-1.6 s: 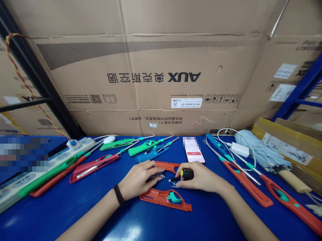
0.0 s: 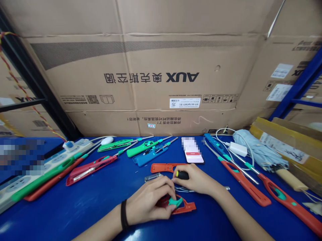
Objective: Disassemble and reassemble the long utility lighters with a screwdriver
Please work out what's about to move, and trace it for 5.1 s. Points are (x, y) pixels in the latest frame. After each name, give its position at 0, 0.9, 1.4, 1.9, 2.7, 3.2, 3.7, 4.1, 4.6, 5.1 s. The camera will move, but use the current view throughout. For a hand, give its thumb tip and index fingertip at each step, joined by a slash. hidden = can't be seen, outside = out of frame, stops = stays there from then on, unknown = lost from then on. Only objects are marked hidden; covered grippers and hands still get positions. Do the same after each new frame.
black and yellow screwdriver: (182, 175) (185, 169) (187, 166) (188, 166) (195, 163) (189, 175) (186, 176) (186, 171) (186, 170) (192, 163)
red lighter casing half, ribbed inside: (172, 206) (164, 210) (164, 210) (164, 210) (167, 187) (163, 190) (164, 190) (166, 190) (169, 189) (172, 186)
teal plastic trigger: (175, 202) (158, 166) (153, 162) (163, 182) (167, 175) (160, 173) (160, 173) (165, 177) (173, 175) (180, 173)
metal nozzle tube with wires and igniter: (188, 191) (189, 184) (201, 186) (201, 186) (205, 185) (203, 194) (202, 193) (200, 191) (197, 191) (203, 191)
left hand: (174, 207)/(177, 202) (159, 164)/(161, 161) (157, 162)/(157, 160) (168, 186)/(165, 183) (169, 179)/(171, 175) (163, 173)/(164, 172) (164, 176)/(168, 166) (168, 184)/(170, 171) (175, 180)/(170, 179) (173, 182)/(173, 179)
right hand: (174, 180)/(175, 182) (176, 174)/(174, 171) (177, 173)/(175, 171) (177, 174)/(179, 171) (183, 169)/(182, 170) (180, 186)/(177, 184) (177, 184)/(175, 184) (174, 179)/(173, 175) (172, 177)/(173, 173) (178, 166)/(187, 172)

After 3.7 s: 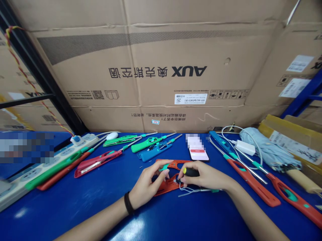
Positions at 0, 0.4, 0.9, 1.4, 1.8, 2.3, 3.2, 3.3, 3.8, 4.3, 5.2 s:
black and yellow screwdriver: (191, 172) (190, 167) (192, 166) (197, 159) (198, 160) (196, 160) (193, 162) (194, 161) (193, 163) (191, 164) (194, 162)
red lighter casing half, ribbed inside: (168, 185) (170, 185) (173, 184) (176, 181) (180, 179) (182, 183) (180, 177) (179, 177) (171, 179) (170, 179) (174, 179)
teal plastic trigger: (165, 169) (170, 172) (177, 171) (184, 169) (186, 168) (186, 170) (185, 174) (186, 173) (177, 175) (176, 176) (180, 172)
metal nozzle tube with wires and igniter: (207, 190) (206, 188) (203, 188) (208, 188) (209, 190) (211, 209) (210, 204) stops
left hand: (168, 172)/(173, 162) (173, 179)/(174, 167) (179, 176)/(174, 174) (177, 178)/(177, 175) (177, 179)/(178, 179) (178, 187)/(180, 187) (177, 184)/(183, 182) (177, 184)/(184, 182) (178, 182)/(174, 170) (179, 184)/(178, 172) (175, 177)/(177, 175)
right hand: (182, 180)/(180, 180) (179, 175)/(178, 171) (177, 173)/(177, 169) (183, 163)/(192, 168) (185, 163)/(191, 166) (184, 164)/(190, 165) (182, 169)/(185, 170) (182, 167)/(185, 167) (180, 169)/(183, 170) (178, 171)/(181, 171) (181, 166)/(185, 172)

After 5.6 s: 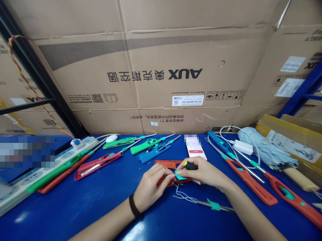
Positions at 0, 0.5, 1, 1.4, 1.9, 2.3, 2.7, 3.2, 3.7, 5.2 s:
teal plastic trigger: (179, 175) (184, 171) (187, 180) (183, 179) (183, 177) (183, 177) (183, 178) (182, 176) (180, 177) (177, 179)
metal nozzle tube with wires and igniter: (208, 204) (208, 204) (205, 198) (207, 197) (206, 191) (207, 188) (206, 187) (205, 186) (198, 186) (228, 184)
left hand: (171, 176)/(174, 177) (178, 188)/(182, 181) (175, 180)/(177, 177) (173, 180)/(182, 173) (171, 178)/(179, 172) (172, 179)/(179, 175) (172, 179)/(177, 176) (172, 179)/(178, 175) (172, 180)/(174, 177) (173, 189)/(172, 176)
right hand: (177, 173)/(178, 174) (183, 167)/(185, 170) (185, 178)/(186, 180) (180, 174)/(182, 179) (180, 172)/(182, 176) (180, 171)/(182, 176) (180, 173)/(182, 178) (180, 171)/(182, 176) (177, 173)/(180, 177) (177, 173)/(184, 178)

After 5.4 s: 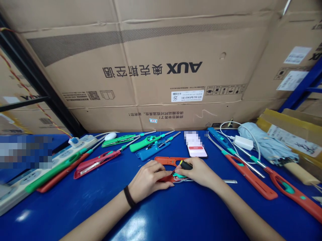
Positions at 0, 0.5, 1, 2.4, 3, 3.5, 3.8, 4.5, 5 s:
black and yellow screwdriver: (186, 165) (190, 168) (189, 168) (188, 171) (186, 172) (186, 174) (186, 173) (189, 166) (189, 167)
metal nozzle tube with wires and igniter: (229, 181) (229, 181) (229, 181) (229, 181) (229, 181) (229, 181) (229, 181) (225, 174) (223, 170)
left hand: (172, 185)/(172, 175) (173, 185)/(171, 175) (173, 184)/(173, 175) (171, 182)/(176, 181) (170, 182)/(177, 180) (169, 182)/(175, 182) (170, 180)/(176, 179) (170, 181)/(178, 177) (170, 181)/(179, 178)
right hand: (177, 171)/(179, 174) (181, 177)/(178, 171) (183, 174)/(178, 171) (185, 174)/(179, 176) (186, 175)/(178, 177) (187, 176)/(178, 178) (185, 176)/(178, 178) (182, 172)/(179, 172) (183, 173)/(181, 173)

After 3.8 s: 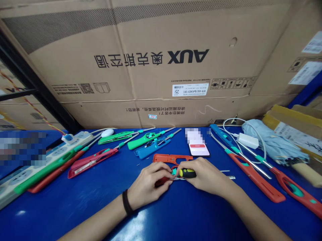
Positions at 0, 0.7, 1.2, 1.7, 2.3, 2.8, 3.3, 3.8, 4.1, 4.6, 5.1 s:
black and yellow screwdriver: (188, 173) (191, 166) (191, 166) (196, 168) (194, 166) stops
red lighter casing half, ribbed inside: (164, 180) (170, 177) (171, 177) (167, 175) (169, 176) (168, 173) (171, 175) (171, 175) (172, 175) (171, 175) (167, 176)
metal nozzle tube with wires and igniter: (231, 177) (228, 173) (226, 170) (182, 175) (217, 159) stops
left hand: (170, 181)/(176, 179) (171, 182)/(179, 177) (170, 182)/(180, 178) (169, 178)/(177, 172) (168, 180)/(179, 177) (168, 179)/(181, 173) (169, 178)/(178, 173) (170, 179)/(175, 179) (170, 179)/(177, 177) (169, 179)/(176, 177) (171, 179)/(175, 175)
right hand: (186, 176)/(179, 178) (184, 172)/(180, 172) (185, 173)/(182, 173) (191, 176)/(190, 173) (185, 171)/(187, 170) (188, 173)/(184, 173) stops

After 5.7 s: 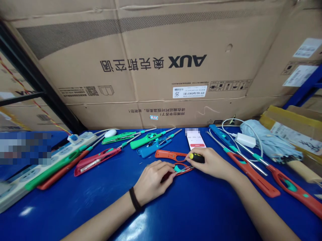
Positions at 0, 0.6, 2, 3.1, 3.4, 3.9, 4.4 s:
black and yellow screwdriver: (197, 157) (201, 159) (202, 162) (199, 167) (203, 174) (200, 173) (185, 167)
red lighter casing half, ribbed inside: (171, 173) (173, 173) (172, 174) (172, 173) (172, 174) (172, 175) (166, 178)
metal nozzle tube with wires and igniter: (190, 168) (191, 167) (191, 170) (191, 170) (191, 172) (190, 174) (219, 170)
left hand: (174, 174)/(176, 174) (172, 169)/(173, 170) (170, 168)/(170, 170) (169, 168)/(170, 170) (169, 167)/(170, 169) (170, 167)/(171, 169) (165, 161)/(165, 162)
right hand: (188, 160)/(187, 161) (193, 166)/(193, 165) (194, 171)/(193, 169) (200, 172)/(194, 173) (202, 176)/(191, 175) (194, 175)/(186, 172) (177, 169)/(175, 170)

